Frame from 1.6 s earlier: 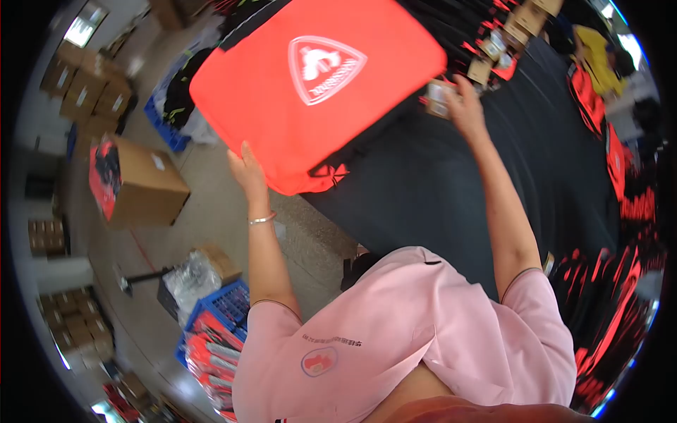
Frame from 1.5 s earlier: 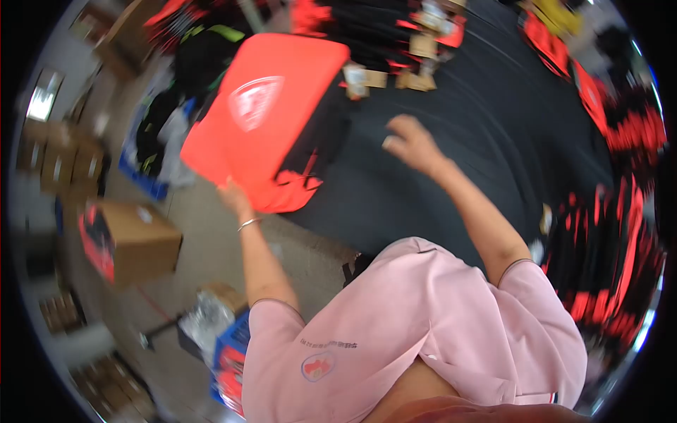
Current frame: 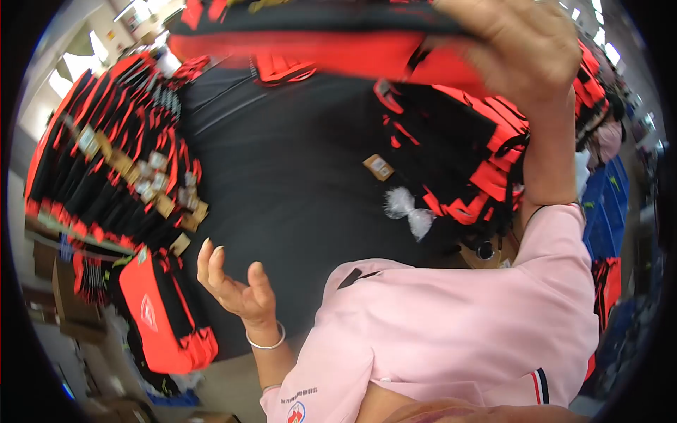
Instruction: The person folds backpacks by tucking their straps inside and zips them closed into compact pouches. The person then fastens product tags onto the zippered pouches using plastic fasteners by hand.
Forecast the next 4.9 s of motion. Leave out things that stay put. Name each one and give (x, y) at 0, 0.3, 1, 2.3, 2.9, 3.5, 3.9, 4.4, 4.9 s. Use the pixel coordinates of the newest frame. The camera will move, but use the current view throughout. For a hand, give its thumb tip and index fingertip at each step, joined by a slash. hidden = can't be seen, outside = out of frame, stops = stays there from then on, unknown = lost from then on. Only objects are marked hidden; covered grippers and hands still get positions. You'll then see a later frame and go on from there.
neon red and black Rossignol backpack: (338, 44) (261, 237) (206, 277) (237, 256) (277, 253) (274, 263) (281, 266) (286, 265) (284, 273)
left hand: (257, 264)/(218, 249) (247, 267)/(205, 246) (194, 274)/(182, 259) (204, 304)/(206, 297) (231, 293)/(235, 286) (288, 288)/(283, 286) (293, 296)/(278, 292) (282, 296)/(278, 300) (282, 298)/(275, 295)
right hand: (443, 40)/outside (317, 298)/(314, 295) (235, 287)/(230, 282) (286, 200)/(307, 182) (285, 276)/(296, 264) (280, 286)/(280, 282) (280, 281)/(282, 281) (299, 280)/(298, 275) (303, 292)/(300, 292)

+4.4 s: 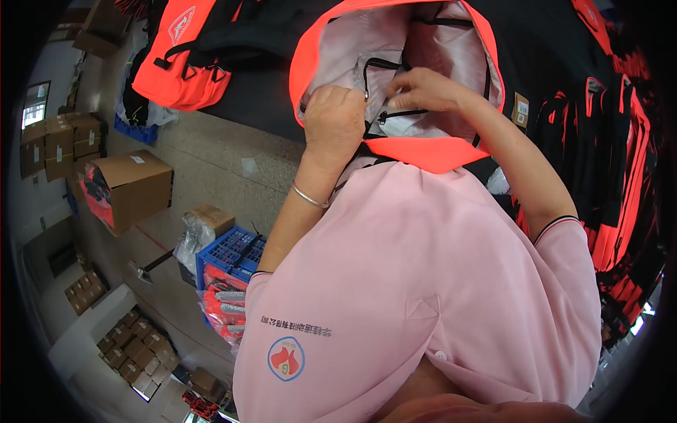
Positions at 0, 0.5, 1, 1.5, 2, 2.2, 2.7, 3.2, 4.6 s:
neon red and black Rossignol backpack: (400, 79) (396, 84) (399, 97) (407, 97) (414, 95) (418, 97) (421, 88) (420, 81) (440, 88)
left hand: (364, 102)/(359, 102) (365, 103)/(365, 94) (362, 107)/(367, 96) (373, 115)/(379, 102) (375, 122)/(381, 113) (380, 123)/(386, 119) (395, 119)/(395, 117) (498, 173)/(482, 168) (293, 44)/(285, 30)
right hand: (392, 106)/(392, 100) (390, 120)/(384, 116) (389, 125)/(380, 129) (397, 114)/(388, 118) (407, 101)/(406, 104) (410, 136)/(426, 116) (434, 97)/(436, 103) (351, 1)/outside (527, 107)/(500, 97)

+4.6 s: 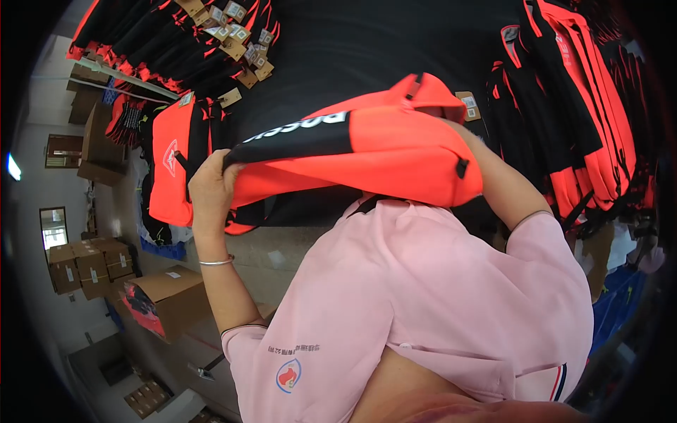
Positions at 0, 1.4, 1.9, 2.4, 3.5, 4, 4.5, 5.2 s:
neon red and black Rossignol backpack: (349, 150) (300, 133) (290, 235) (242, 171) (321, 127) (317, 145) (326, 141) (334, 120)
left hand: (243, 166)/(234, 159) (189, 193)/(175, 197) (225, 215)/(197, 195) (222, 142)/(187, 108) (286, 105)/(274, 98) (301, 220)/(296, 225) (360, 213)/(355, 218) (391, 131)/(395, 126)
right hand: (428, 117)/(405, 123) outside (184, 221)/(205, 230) (288, 89)/(293, 104) (402, 107)/(398, 96) (366, 169)/(362, 166) (364, 168)/(364, 172) (416, 154)/(426, 120)

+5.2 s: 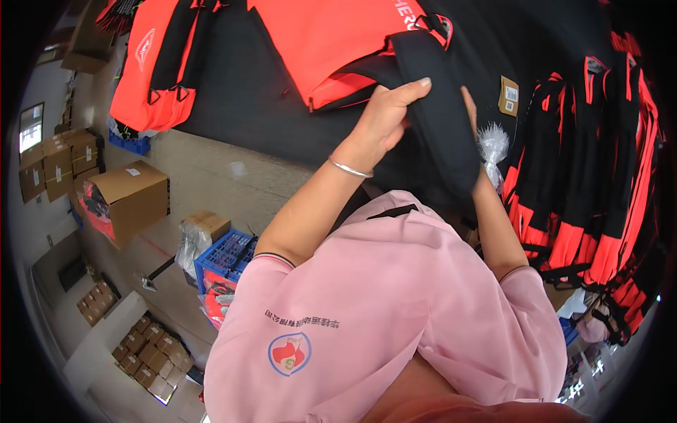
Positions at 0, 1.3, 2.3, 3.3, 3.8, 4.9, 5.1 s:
neon red and black Rossignol backpack: (354, 42) (374, 69) (391, 77) (373, 80) (398, 65) (343, 66) (318, 94)
left hand: (429, 87)/(434, 82) (432, 143)/(424, 143) (419, 130)/(407, 124) (327, 172)/(352, 158) (379, 145)/(387, 141) outside outside
right hand: (437, 120)/(466, 90) (411, 92)/(408, 79) (383, 109)/(386, 91) (389, 168)/(375, 181) (418, 163)/(417, 146) (506, 50)/(496, 52) (442, 60)/(488, 19)

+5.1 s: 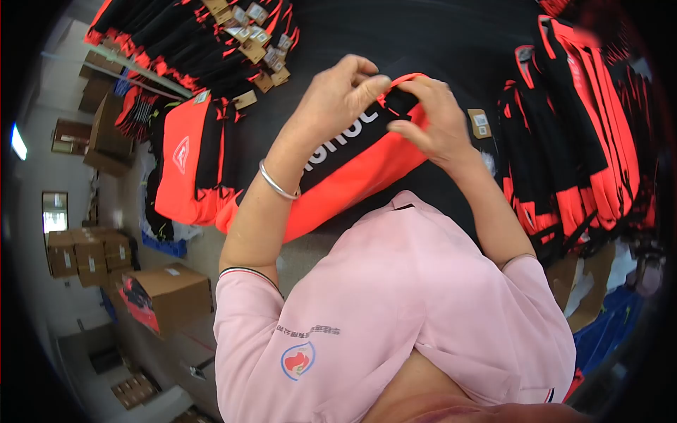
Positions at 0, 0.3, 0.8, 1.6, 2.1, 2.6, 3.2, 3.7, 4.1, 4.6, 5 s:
neon red and black Rossignol backpack: (338, 164) (340, 166) (364, 139) (300, 134) (311, 131) (341, 136) (343, 130) (340, 130) (342, 143) (334, 150) (330, 151)
left hand: (387, 83)/(371, 74) (376, 135)/(361, 84) (336, 111)/(306, 119) (208, 128)/(196, 108) (332, 39)/(317, 31) (352, 140)/(345, 121) (357, 202)/(353, 190) (355, 202)/(350, 201) (364, 214)/(361, 216) (325, 228)/(322, 231) (311, 232)/(310, 231)
right hand: (395, 124)/(409, 88) (392, 111)/(401, 92) (465, 63)/(471, 74) (401, 79)/(419, 104) (404, 108)/(405, 130) (410, 160)/(410, 164) (369, 185)/(373, 185) (367, 179)/(368, 176) (368, 189)/(378, 185) (384, 175)/(384, 172) (442, 129)/(455, 124)

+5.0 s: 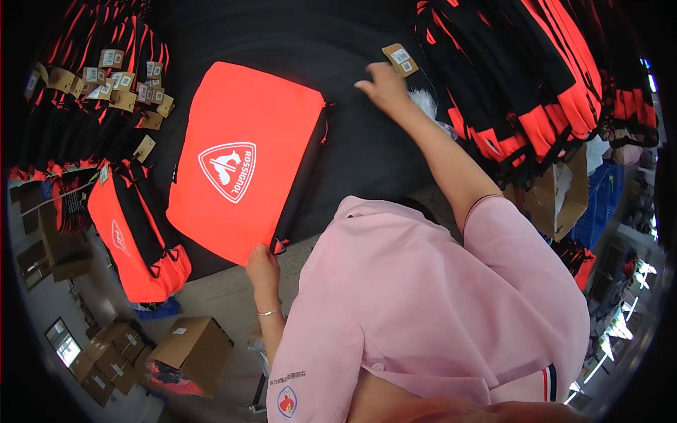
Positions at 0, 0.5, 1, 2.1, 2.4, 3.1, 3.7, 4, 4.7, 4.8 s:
brown cardboard product tag: (401, 60) (394, 60) (395, 59) (421, 117) (411, 124) (340, 198) (299, 253) (291, 227) (262, 182) (262, 181)
thin clear plastic fastener: hidden hidden hidden hidden hidden hidden (421, 79) (397, 102) (264, 173) (264, 170)
left hand: (271, 254)/(268, 254) (344, 218)/(338, 210) (419, 184)/(415, 185) (394, 202)/(391, 203) (396, 200)/(392, 197) (352, 198)/(353, 185) (277, 257)/(296, 231) (279, 224)/(296, 205) (260, 179)/(255, 177) (256, 178)/(257, 171)
right hand: (359, 85)/(373, 73) (396, 72)/(413, 56) (395, 75)/(411, 56) (423, 135)/(429, 113) (419, 142)/(421, 117) (419, 77)/(425, 73) (419, 78)/(425, 76) (402, 104)/(402, 106) (266, 174)/(262, 170) (268, 172)/(264, 164)

